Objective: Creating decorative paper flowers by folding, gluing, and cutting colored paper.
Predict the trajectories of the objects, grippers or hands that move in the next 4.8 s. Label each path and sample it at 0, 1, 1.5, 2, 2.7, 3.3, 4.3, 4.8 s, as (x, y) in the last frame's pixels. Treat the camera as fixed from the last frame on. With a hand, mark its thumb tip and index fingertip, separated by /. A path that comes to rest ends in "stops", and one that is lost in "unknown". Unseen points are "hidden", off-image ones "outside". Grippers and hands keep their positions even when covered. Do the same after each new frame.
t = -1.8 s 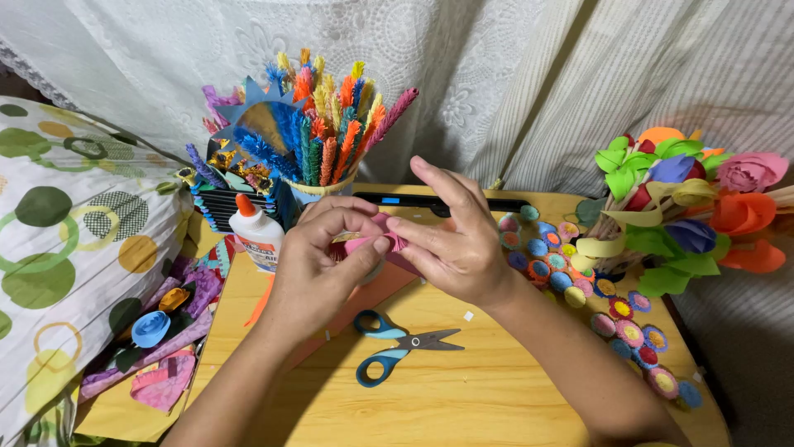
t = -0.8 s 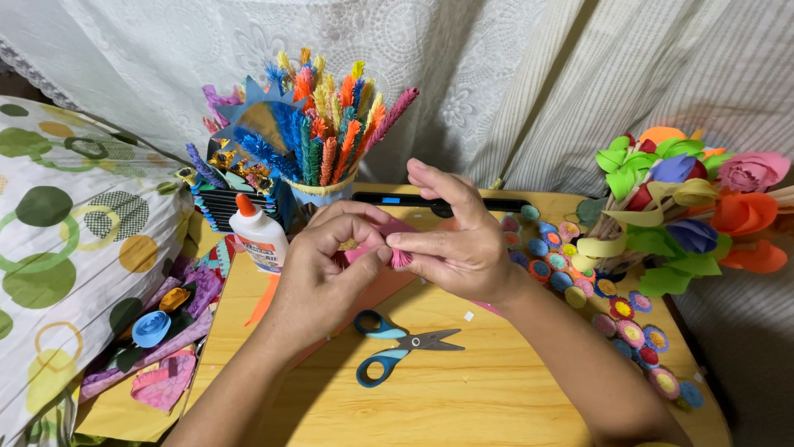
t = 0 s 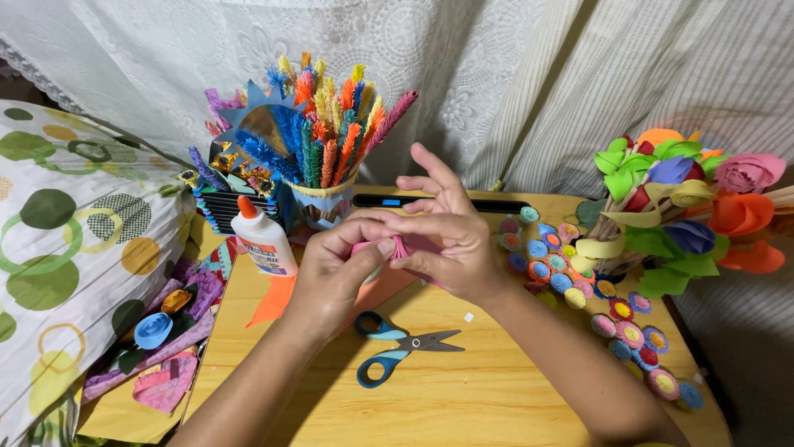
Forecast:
pink fringed paper strip roll: (397, 247) (395, 242) (398, 246) (400, 252) (405, 262) (401, 245) (397, 245) (402, 253)
left hand: (388, 243)/(400, 240) (390, 236)/(386, 236) (387, 238)/(384, 245) (391, 244)/(389, 254) (398, 249)/(407, 250) (393, 238)/(398, 238) (390, 237)/(385, 245) (395, 243)/(392, 251)
right hand: (389, 267)/(388, 223) (391, 239)/(387, 223) (391, 248)/(392, 231) (391, 262)/(394, 240) (402, 284)/(399, 247) (387, 259)/(392, 227) (390, 246)/(391, 229) (389, 259)/(394, 241)

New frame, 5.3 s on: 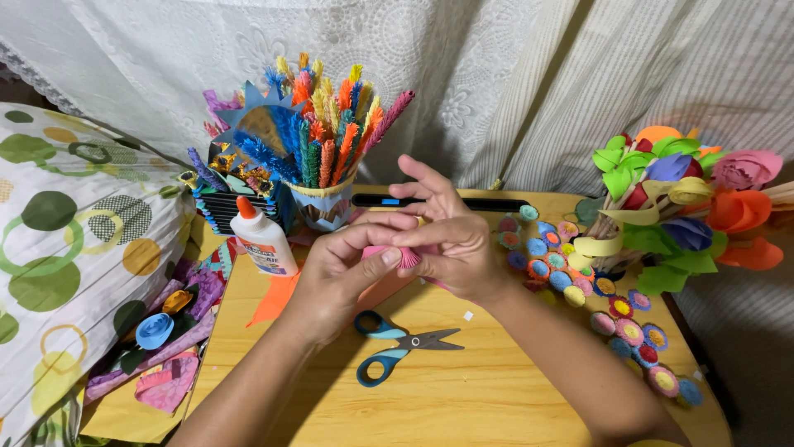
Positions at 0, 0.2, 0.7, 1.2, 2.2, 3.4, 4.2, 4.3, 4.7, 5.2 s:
pink fringed paper strip roll: (406, 257) (401, 248) (395, 245) (395, 238) (403, 258) (396, 245) (395, 241) (395, 243) (399, 258) (406, 268)
left hand: (400, 250)/(412, 242) (393, 241)/(405, 232) (391, 234)/(393, 229) (386, 234)/(379, 235) (393, 252)/(391, 259) (391, 236)/(389, 234) (387, 237)/(380, 241) (387, 236)/(382, 242) (392, 252)/(390, 255) (399, 261)/(409, 259)
right hand: (398, 277)/(395, 240) (390, 268)/(389, 230) (392, 242)/(384, 227) (394, 236)/(388, 221) (391, 271)/(394, 246) (390, 242)/(384, 228) (390, 241)/(388, 227) (391, 244)/(387, 229) (391, 267)/(391, 246) (405, 287)/(396, 251)

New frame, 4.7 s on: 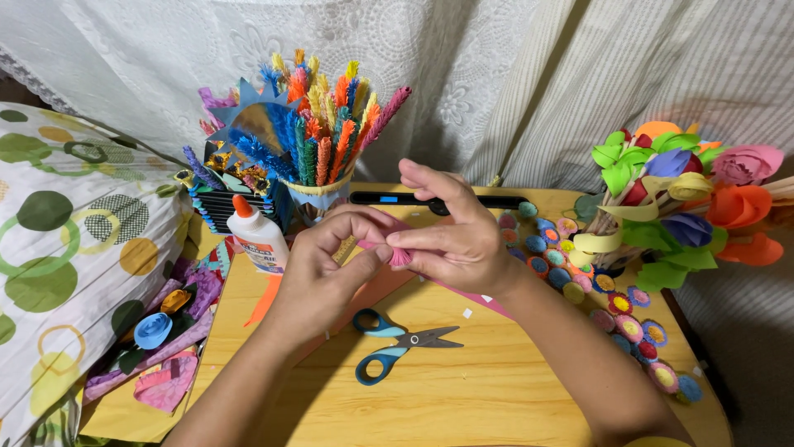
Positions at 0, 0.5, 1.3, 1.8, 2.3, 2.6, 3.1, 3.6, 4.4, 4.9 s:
pink fringed paper strip roll: (398, 256) (405, 266) (399, 245) (395, 243) (398, 255) (400, 260) (403, 254) (388, 220) (393, 231) (400, 239)
left hand: (391, 251)/(389, 254) (398, 259)/(408, 257) (391, 236)/(391, 229) (384, 239)/(382, 241) (391, 252)/(391, 253) (399, 250)/(399, 246) (396, 253)/(403, 247) (389, 237)/(382, 228) (383, 254)/(396, 245) (385, 260)/(402, 251)
right hand: (390, 265)/(390, 244) (404, 285)/(395, 249) (389, 243)/(389, 228) (385, 241)/(386, 228) (386, 263)/(389, 242) (389, 277)/(390, 244) (392, 274)/(388, 237) (404, 223)/(384, 207) (401, 237)/(388, 210) (400, 246)/(384, 207)

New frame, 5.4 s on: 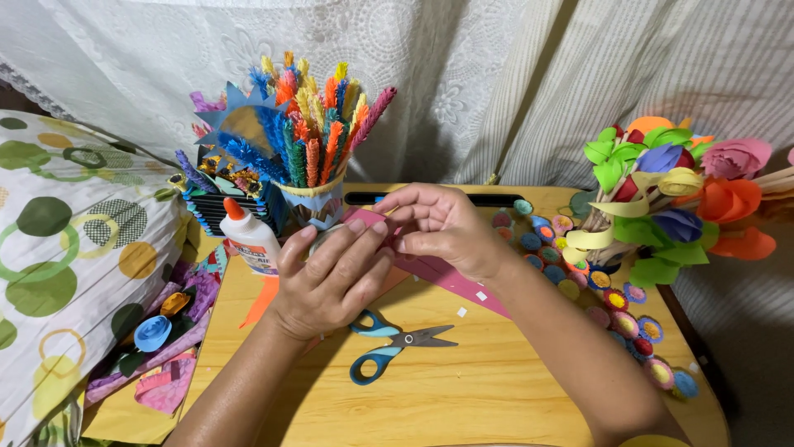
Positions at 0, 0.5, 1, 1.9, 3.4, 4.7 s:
pink fringed paper strip roll: (392, 241) (390, 241) (387, 242) (384, 231) (410, 201) (407, 214)
white glue bottle with orange cap: (253, 242) (253, 242) (253, 242) (253, 242) (246, 235) (259, 179)
left hand: (387, 266)/(395, 251) (392, 264)/(396, 254) (382, 255)/(389, 251) (384, 247)/(384, 243) (280, 255)/(264, 260) (289, 199)/(251, 179)
right hand: (392, 247)/(377, 206) (394, 248)/(381, 201) (391, 249)/(384, 195) (389, 237)/(389, 182) (416, 203)/(410, 174) (409, 217)/(414, 172)

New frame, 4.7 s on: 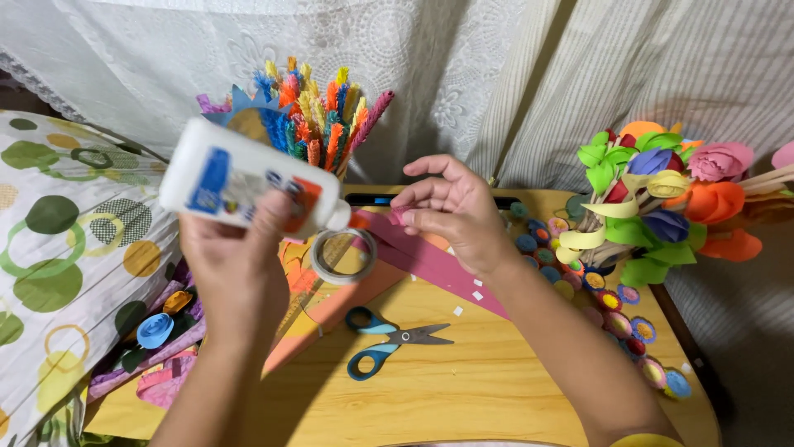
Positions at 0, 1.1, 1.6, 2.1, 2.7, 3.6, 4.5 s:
pink fringed paper strip roll: (399, 216) (386, 233) stops
white glue bottle with orange cap: (254, 181) (278, 188) (280, 188) (276, 188) (275, 192) (229, 227) (245, 231)
left hand: (283, 200)/(247, 181) (294, 193)/(256, 172) (299, 196)/(254, 170) (294, 195)/(254, 172) (297, 203)/(253, 177) (243, 249)/(251, 250) (260, 252)/(276, 243)
right hand: (402, 219)/(407, 175) (389, 233)/(387, 195) (390, 231)/(386, 196) (390, 229)/(385, 197) (391, 228)/(386, 198) (389, 221)/(393, 184) (390, 227)/(397, 178)

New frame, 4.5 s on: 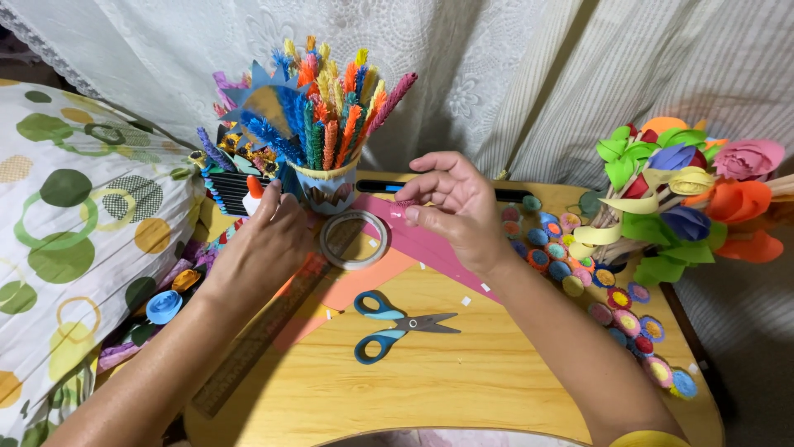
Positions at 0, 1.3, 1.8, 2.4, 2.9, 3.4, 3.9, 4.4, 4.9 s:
pink fringed paper strip roll: (402, 215) (395, 216) (393, 222) (382, 234) (381, 229) (384, 221) (386, 220) (378, 227) (378, 233)
left hand: (272, 233)/(289, 225) (380, 246)/(387, 231) (383, 244)/(350, 194) (383, 246)/(340, 187) (376, 239)/(327, 179) (371, 231)/(314, 177) (373, 230)/(310, 180) (369, 232)/(310, 178) (371, 242)/(340, 193)
right hand: (405, 213)/(415, 164) (404, 213)/(400, 184) (401, 220)/(397, 186) (391, 230)/(384, 197) (394, 227)/(389, 193) (398, 224)/(400, 192) (398, 224)/(403, 194) (391, 230)/(402, 196) (388, 233)/(397, 196)

